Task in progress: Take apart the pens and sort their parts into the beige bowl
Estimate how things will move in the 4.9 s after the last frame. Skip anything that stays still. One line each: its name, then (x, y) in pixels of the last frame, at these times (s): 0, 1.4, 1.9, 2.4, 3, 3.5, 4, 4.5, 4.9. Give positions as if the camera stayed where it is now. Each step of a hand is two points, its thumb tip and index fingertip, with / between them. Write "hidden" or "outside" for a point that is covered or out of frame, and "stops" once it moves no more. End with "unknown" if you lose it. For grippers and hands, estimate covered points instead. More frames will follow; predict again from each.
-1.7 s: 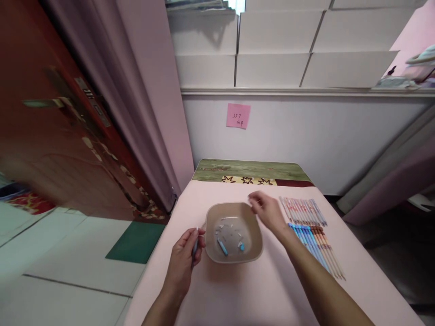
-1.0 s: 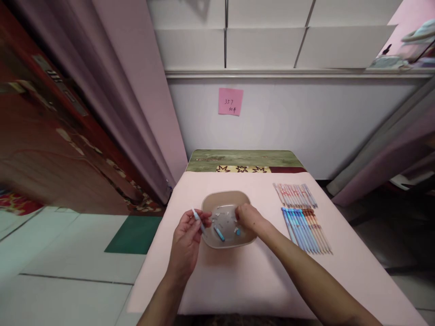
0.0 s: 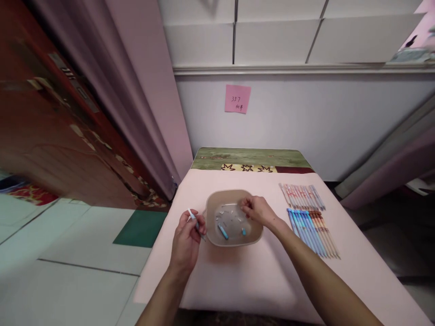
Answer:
light blue pen body with white tip: (196, 223) (206, 224) (202, 221) (207, 223) (214, 229) (216, 230) (203, 226) (192, 229) (201, 231)
short blue pen barrel section: (223, 232) (222, 215) (218, 214) (225, 218) (233, 223) (234, 225) (221, 217) (206, 216) (216, 220)
left hand: (199, 218)/(196, 215) (223, 220)/(219, 218) (218, 215)/(215, 214) (223, 219)/(219, 218) (235, 229)/(233, 223) (237, 231)/(233, 225) (223, 223)/(219, 218) (208, 223)/(208, 218) (219, 227)/(216, 223)
right hand: (245, 208)/(242, 210) (237, 207)/(234, 203) (235, 218)/(234, 213) (246, 213)/(245, 216) (246, 211)/(245, 213) (245, 216)/(245, 216) (244, 199)/(241, 201) (228, 223)/(227, 222) (229, 216)/(227, 219)

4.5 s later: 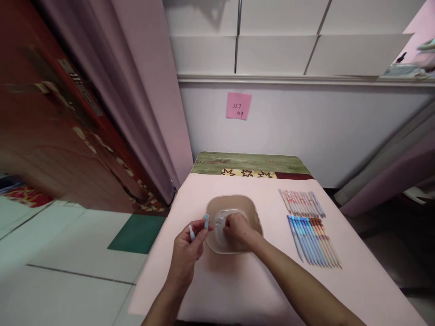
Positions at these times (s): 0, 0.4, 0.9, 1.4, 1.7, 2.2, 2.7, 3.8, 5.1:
light blue pen body with white tip: (192, 235) (202, 238) (216, 236) (220, 241) (216, 242) (198, 237) (195, 237) (205, 237) (212, 242)
short blue pen barrel section: (207, 222) (216, 226) (231, 229) (234, 237) (231, 237) (213, 223) (209, 223) (220, 227) (227, 230)
left hand: (209, 230)/(208, 224) (220, 233)/(217, 229) (232, 235)/(230, 231) (233, 241)/(233, 236) (231, 241)/(229, 237) (215, 230)/(212, 225) (211, 230)/(209, 226) (221, 232)/(220, 227) (228, 237)/(227, 233)
right hand: (229, 229)/(227, 228) (230, 222)/(228, 225) (243, 225)/(238, 224) (243, 236)/(240, 233) (236, 230)/(238, 229) (245, 220)/(243, 222) unknown

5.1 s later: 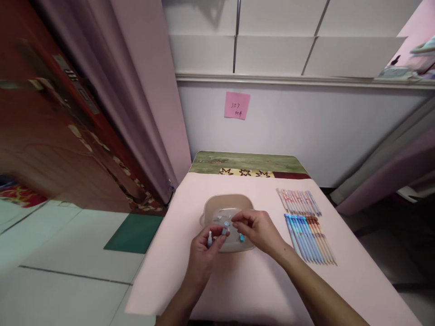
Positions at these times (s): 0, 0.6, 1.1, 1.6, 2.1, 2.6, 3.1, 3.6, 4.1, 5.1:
light blue pen body with white tip: (210, 240) (206, 239) (205, 242) (214, 227) (203, 231) (203, 233) (202, 233) (198, 234) (192, 236) (192, 235)
short blue pen barrel section: (225, 228) (222, 228) (229, 223) (233, 217) (219, 221) (219, 222) (218, 222) (215, 222) (208, 223) (208, 222)
left hand: (226, 235)/(225, 231) (222, 234)/(221, 230) (223, 237)/(220, 227) (229, 228)/(228, 222) (220, 228)/(218, 226) (219, 231)/(217, 227) (219, 230)/(216, 227) (216, 230)/(214, 227) (210, 231)/(209, 229) (210, 231)/(208, 228)
right hand: (236, 223)/(234, 223) (226, 227)/(224, 223) (228, 227)/(228, 224) (230, 222)/(230, 219) (243, 308)/(230, 301) (254, 324)/(241, 315) (271, 317)/(255, 303) (231, 223)/(229, 221) unknown

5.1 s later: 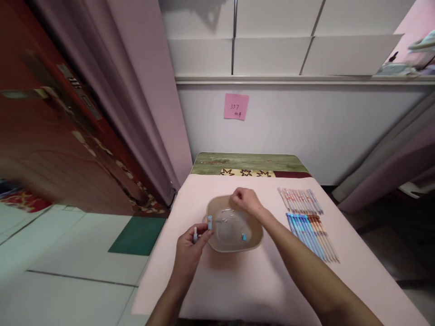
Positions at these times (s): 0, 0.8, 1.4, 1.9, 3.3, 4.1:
light blue pen body with white tip: (195, 236) (204, 235) (208, 237) (213, 241) (218, 244) (217, 239)
short blue pen barrel section: (210, 223) (219, 224) (223, 227) (229, 235) (237, 234) (242, 226)
left hand: (213, 231)/(211, 229) (220, 231)/(217, 229) (225, 233)/(223, 230) (228, 235)/(228, 231) (234, 240)/(233, 237) (236, 234)/(235, 230)
right hand: (235, 199)/(233, 200) (236, 212)/(235, 213) (232, 209)/(232, 213) (242, 221)/(243, 218) (244, 236)/(243, 232) (252, 217)/(256, 221)

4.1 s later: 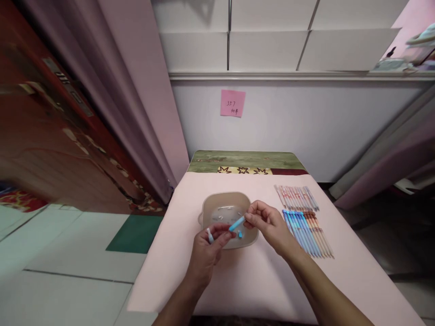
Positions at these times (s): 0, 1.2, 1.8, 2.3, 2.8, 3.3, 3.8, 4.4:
light blue pen body with white tip: (211, 237) (204, 218) (211, 217) (198, 225) (211, 229) (213, 222) (203, 219) (213, 233)
short blue pen barrel section: (237, 224) (217, 214) (217, 217) (212, 215) (222, 219) (222, 218) (221, 216) (221, 221)
left hand: (230, 232)/(229, 228) (217, 213)/(215, 209) (219, 216)/(220, 213) (208, 212)/(208, 217) (219, 216)/(221, 215) (221, 219)/(221, 217) (216, 212)/(215, 211) (224, 225)/(220, 218)
right hand: (246, 215)/(250, 218) (225, 215)/(226, 219) (235, 213)/(231, 214) (237, 207)/(237, 206) (238, 218)/(236, 215) (246, 216)/(241, 216) (231, 215)/(228, 218) (228, 218)/(225, 220)

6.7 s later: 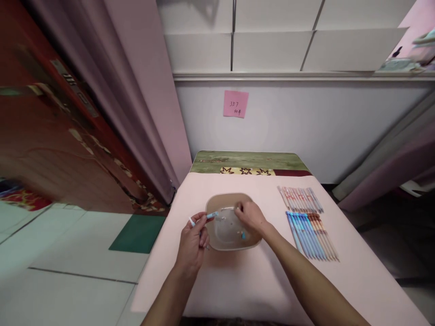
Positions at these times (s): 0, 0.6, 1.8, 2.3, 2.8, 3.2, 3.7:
light blue pen body with white tip: (193, 224) (209, 232) (228, 272) (213, 268) (200, 261) (205, 259) (221, 269)
short blue pen barrel section: (212, 216) (229, 224) (252, 265) (231, 256) (218, 249) (222, 246) (239, 258)
left hand: (207, 216)/(205, 215) (227, 227)/(223, 227) (248, 269)/(245, 266) (234, 264)/(230, 258) (222, 255)/(217, 250) (225, 253)/(221, 249) (242, 264)/(237, 260)
right hand: (240, 210)/(240, 213) (249, 215)/(248, 218) (256, 270)/(253, 264) (259, 227)/(256, 223) (242, 220)/(242, 216) (238, 225)/(234, 225) (257, 258)/(249, 254)

